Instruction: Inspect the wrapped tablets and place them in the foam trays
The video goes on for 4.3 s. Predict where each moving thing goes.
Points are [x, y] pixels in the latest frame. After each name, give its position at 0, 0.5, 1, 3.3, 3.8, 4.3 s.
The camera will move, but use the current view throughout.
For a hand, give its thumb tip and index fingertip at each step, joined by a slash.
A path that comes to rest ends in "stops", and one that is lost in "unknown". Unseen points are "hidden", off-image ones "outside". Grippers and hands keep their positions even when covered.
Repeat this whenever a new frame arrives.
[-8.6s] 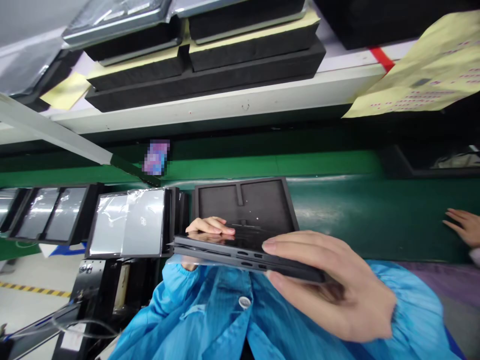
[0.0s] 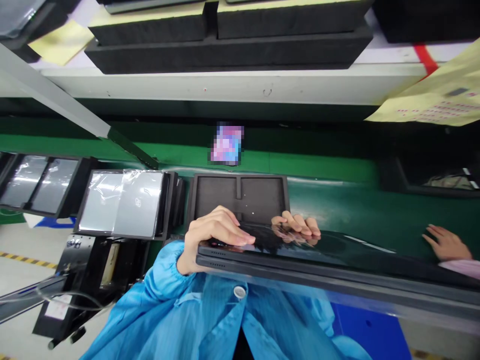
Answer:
wrapped tablet with road wallpaper: [330, 258] [268, 234] [265, 226] [263, 224] [272, 228] [273, 229]
wrapped tablet with blue wallpaper: [326, 281] hidden hidden [357, 211] [358, 214] [362, 213]
left hand: [236, 252]/[247, 247] [229, 196]/[238, 188] [222, 209]/[223, 184] [217, 233]/[203, 182] [214, 226]/[213, 185] [214, 226]/[209, 182]

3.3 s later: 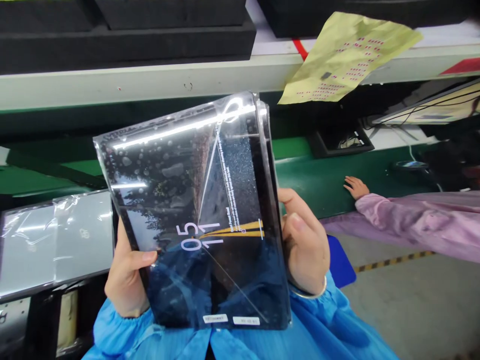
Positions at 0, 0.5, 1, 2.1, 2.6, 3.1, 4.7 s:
wrapped tablet with road wallpaper: [201, 220] [210, 221] [211, 221] [200, 213] [199, 216] [203, 217] [180, 211]
wrapped tablet with blue wallpaper: [270, 185] [271, 187] [274, 186] [268, 174] [267, 181] [265, 183] [227, 199]
left hand: [160, 244]/[137, 194] [157, 238]/[150, 195] [157, 238]/[146, 192] [146, 242]/[140, 199] [151, 237]/[144, 194] [154, 235]/[146, 194] [162, 216]/[159, 216]
right hand: [284, 211]/[259, 194] [279, 219]/[262, 194] [279, 228]/[265, 196] [276, 216]/[269, 209] unknown

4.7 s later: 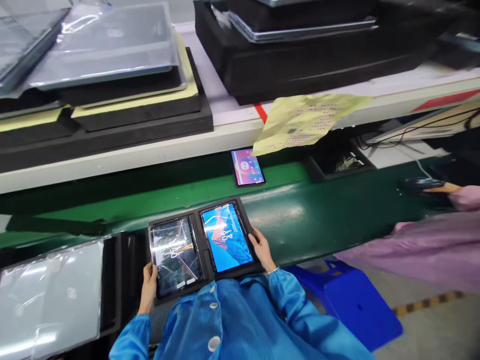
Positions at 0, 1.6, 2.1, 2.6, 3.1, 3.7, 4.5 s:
wrapped tablet with road wallpaper: [175, 256] [286, 223] stops
wrapped tablet with blue wallpaper: [226, 237] [329, 216] stops
black foam tray: [201, 247] [306, 222] stops
tablet with pink wallpaper: [247, 166] hidden [228, 215] [200, 253] [201, 253] [227, 248] [194, 242]
wrapped tablet with dark screen: hidden [227, 229] [221, 244] [221, 244] [221, 244] hidden hidden
left hand: [157, 263]/[156, 260] [233, 231]/[231, 229] [207, 216]/[200, 212] [202, 222]/[197, 214] [209, 228]/[192, 216] [191, 261]/[178, 246] [199, 251]/[203, 240]

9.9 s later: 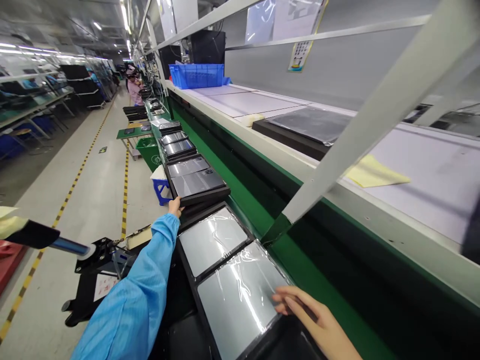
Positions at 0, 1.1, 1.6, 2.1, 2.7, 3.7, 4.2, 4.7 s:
black foam tray with face-down tablets: [195, 180] [202, 176] [201, 173] [200, 171] [199, 172] [198, 178] stops
wrapped gray-backed tablet: hidden hidden hidden hidden [164, 197] [190, 189] [203, 186] [207, 187]
left hand: [180, 193]/[180, 194] [187, 196]/[184, 191] [186, 186]/[183, 183] unknown
right hand: [286, 296]/[274, 291] [214, 181]/[215, 185] [212, 177]/[214, 180] [211, 176]/[213, 179] [213, 176]/[213, 180] [219, 201]/[216, 204] [267, 271]/[260, 285] outside

